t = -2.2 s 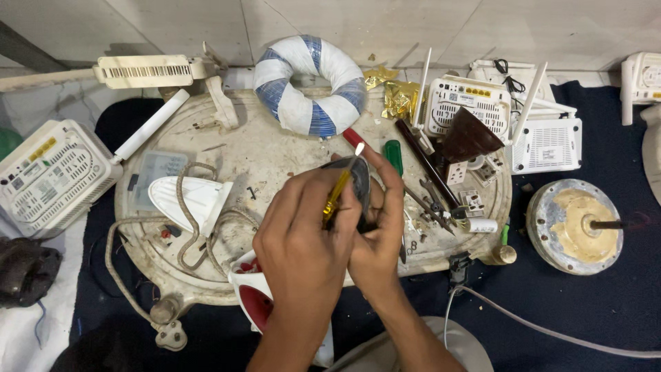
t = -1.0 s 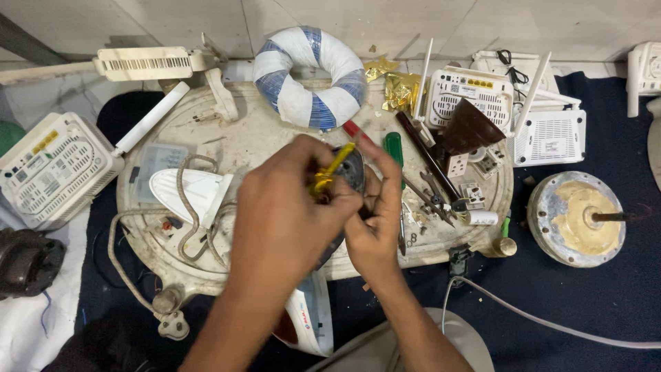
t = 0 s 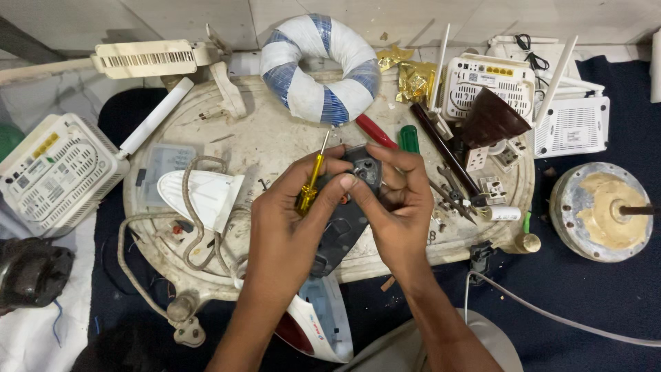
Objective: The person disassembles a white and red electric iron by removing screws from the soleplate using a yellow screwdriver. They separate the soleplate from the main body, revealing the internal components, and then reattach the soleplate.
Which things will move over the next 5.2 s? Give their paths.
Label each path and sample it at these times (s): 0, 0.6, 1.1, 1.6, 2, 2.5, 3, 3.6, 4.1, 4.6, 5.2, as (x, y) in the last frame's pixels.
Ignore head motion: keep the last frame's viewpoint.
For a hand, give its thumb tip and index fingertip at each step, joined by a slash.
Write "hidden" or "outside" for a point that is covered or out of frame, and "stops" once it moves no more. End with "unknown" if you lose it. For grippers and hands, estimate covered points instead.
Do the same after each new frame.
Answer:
yellow screwdriver: (314, 176) (300, 179) (294, 176) (293, 174) (301, 177) (313, 175) (305, 172) (309, 171) (298, 165) (302, 167) (306, 167)
black iron soleplate: (346, 212) (349, 204) (348, 194) (350, 193) (352, 191) (353, 189) (350, 190) (350, 194) (346, 185) stops
left hand: (345, 181)/(346, 167) (324, 191)/(328, 181) (322, 185)/(327, 178) (323, 183)/(326, 179) (332, 186)/(335, 177) (341, 179)/(344, 168) (334, 176)/(335, 166) (336, 177)/(337, 164) (329, 172)/(334, 160) (331, 168)/(331, 154) (338, 166)/(331, 154)
right hand: (351, 182)/(371, 151) (367, 175)/(393, 139) (361, 170)/(373, 131) (401, 149)/(369, 153) (395, 147)/(369, 147) (397, 140)/(369, 139) (394, 153)/(373, 133) (361, 175)/(375, 131) (349, 167)/(370, 134) (341, 168)/(359, 129) (333, 172)/(348, 137)

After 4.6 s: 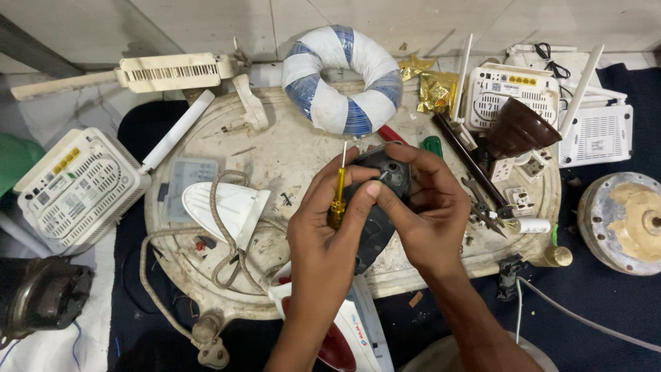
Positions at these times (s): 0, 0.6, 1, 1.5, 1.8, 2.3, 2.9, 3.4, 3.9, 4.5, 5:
yellow screwdriver: (340, 188) (346, 189) (332, 183) (336, 180) (343, 183) (372, 190) (369, 202) (367, 201) (357, 203) (359, 206) (360, 199)
black iron soleplate: (376, 210) (379, 205) (377, 207) (378, 207) (381, 206) (389, 199) (388, 199) (388, 199) (386, 198) stops
left hand: (371, 190)/(369, 175) (381, 189)/(372, 176) (379, 187)/(365, 179) (367, 190)/(360, 183) (373, 188)/(363, 182) (378, 194)/(370, 172) (381, 201)/(370, 180) (380, 198)/(367, 180) stops
right hand: (374, 188)/(393, 149) (368, 192)/(383, 157) (366, 198)/(382, 162) (365, 199)/(381, 166) (364, 199)/(381, 164) (370, 197)/(389, 164) (368, 198)/(391, 164) (367, 197)/(387, 165) stops

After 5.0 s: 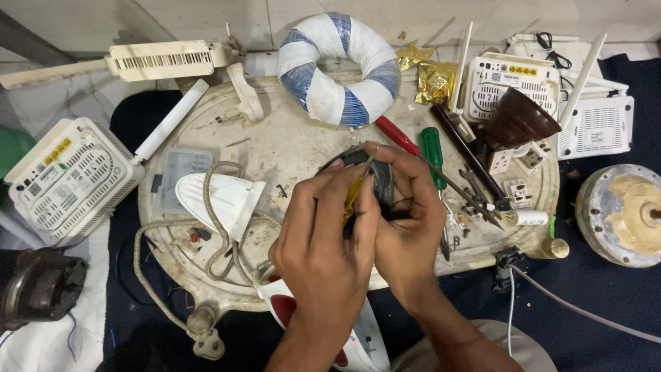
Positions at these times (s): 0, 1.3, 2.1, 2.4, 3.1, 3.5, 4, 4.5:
yellow screwdriver: (354, 190) (341, 200) (352, 197) (349, 197) (359, 194) (353, 190) (349, 193) (360, 184)
black iron soleplate: (376, 188) (363, 193) (364, 187) (364, 188) (357, 178) (358, 182) (362, 186) (359, 177)
left hand: (370, 190)/(354, 168) (348, 204)/(333, 188) (361, 211)/(348, 190) (358, 210)/(345, 191) (356, 242)/(368, 199) (356, 212)/(337, 209) (354, 210)/(336, 190) (347, 228)/(342, 182)
right hand: (361, 184)/(381, 154) (365, 166)/(387, 134) (366, 168)/(386, 136) (365, 170)/(386, 138) (365, 173)/(386, 141) stops

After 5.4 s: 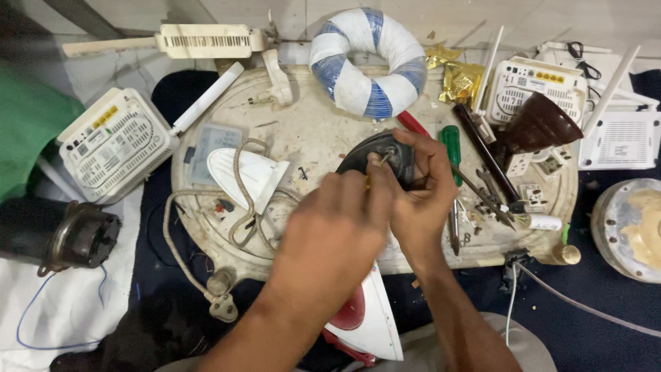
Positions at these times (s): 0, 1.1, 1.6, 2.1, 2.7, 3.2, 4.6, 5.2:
yellow screwdriver: (370, 178) (371, 167) (369, 169) (352, 177) (367, 166) (353, 179) (379, 162) (373, 165)
left hand: (366, 205)/(367, 164) (365, 182)/(363, 186) (368, 179)/(365, 181) (355, 190)/(358, 162) (363, 189)/(363, 187) (366, 178)/(364, 165) (365, 193)/(360, 168) (369, 185)/(371, 186)

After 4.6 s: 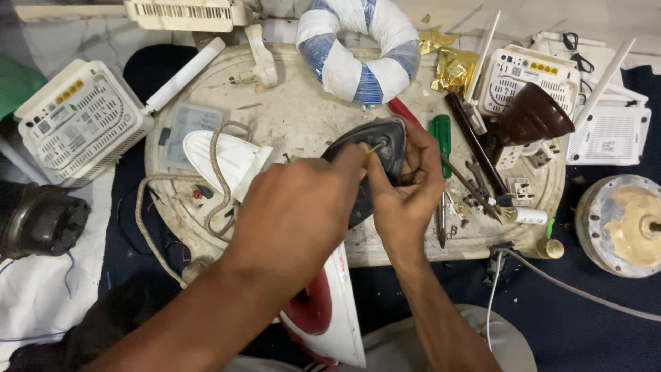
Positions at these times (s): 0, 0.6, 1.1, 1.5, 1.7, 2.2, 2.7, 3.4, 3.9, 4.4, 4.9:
yellow screwdriver: (369, 152) (362, 155) (377, 153) (362, 160) (363, 161) (369, 156) (351, 167) (344, 178) (340, 170) (342, 180) (350, 220)
black iron soleplate: (368, 163) (362, 157) (364, 154) (363, 156) (363, 157) (359, 151) (355, 165) (349, 171) (333, 166) (341, 161) (321, 155)
left hand: (353, 185)/(349, 158) (358, 177)/(359, 177) (347, 186)/(351, 145) (364, 168)/(370, 185) (356, 169)/(357, 187) (349, 195)/(354, 160) (352, 177)/(345, 179) (338, 189)/(338, 189) (320, 213)/(327, 171) (339, 190)/(341, 171) (345, 188)/(343, 178)
right hand: (370, 153)/(397, 121) (365, 154)/(391, 123) (370, 153)/(401, 135) (372, 152)/(394, 122) (373, 154)/(394, 123) (365, 151)/(397, 127) (387, 154)/(380, 110) (390, 149)/(375, 119) (380, 149)/(369, 118) (357, 167)/(370, 110) (356, 208)/(348, 158)

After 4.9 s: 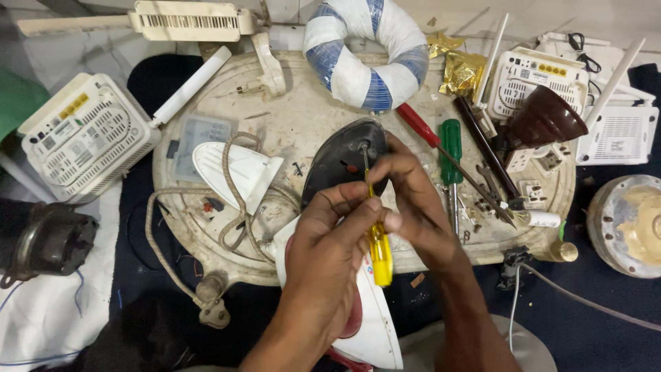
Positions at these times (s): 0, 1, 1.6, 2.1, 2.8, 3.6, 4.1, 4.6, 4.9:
yellow screwdriver: (377, 232) (394, 200) (410, 188) (390, 183) (393, 186) (397, 191) (398, 185) (397, 184) (406, 196)
black iron soleplate: (345, 165) (360, 168) (348, 167) (349, 176) (350, 180) (354, 182) (354, 182) (361, 180) (356, 183)
left hand: (372, 200)/(367, 188) (341, 175)/(318, 142) (348, 170)/(339, 156) (358, 170)/(349, 141) (364, 178)/(355, 148) (366, 181)/(351, 140) (364, 181)/(350, 142) (367, 180)/(354, 140) (364, 185)/(354, 149)
right hand: (383, 220)/(372, 168) (385, 182)/(361, 172) (397, 184)/(388, 185) (401, 197)/(386, 192) (407, 203)/(391, 197) (415, 190)/(384, 199) (404, 209)/(406, 181) (413, 196)/(406, 197) (425, 195)/(398, 199)

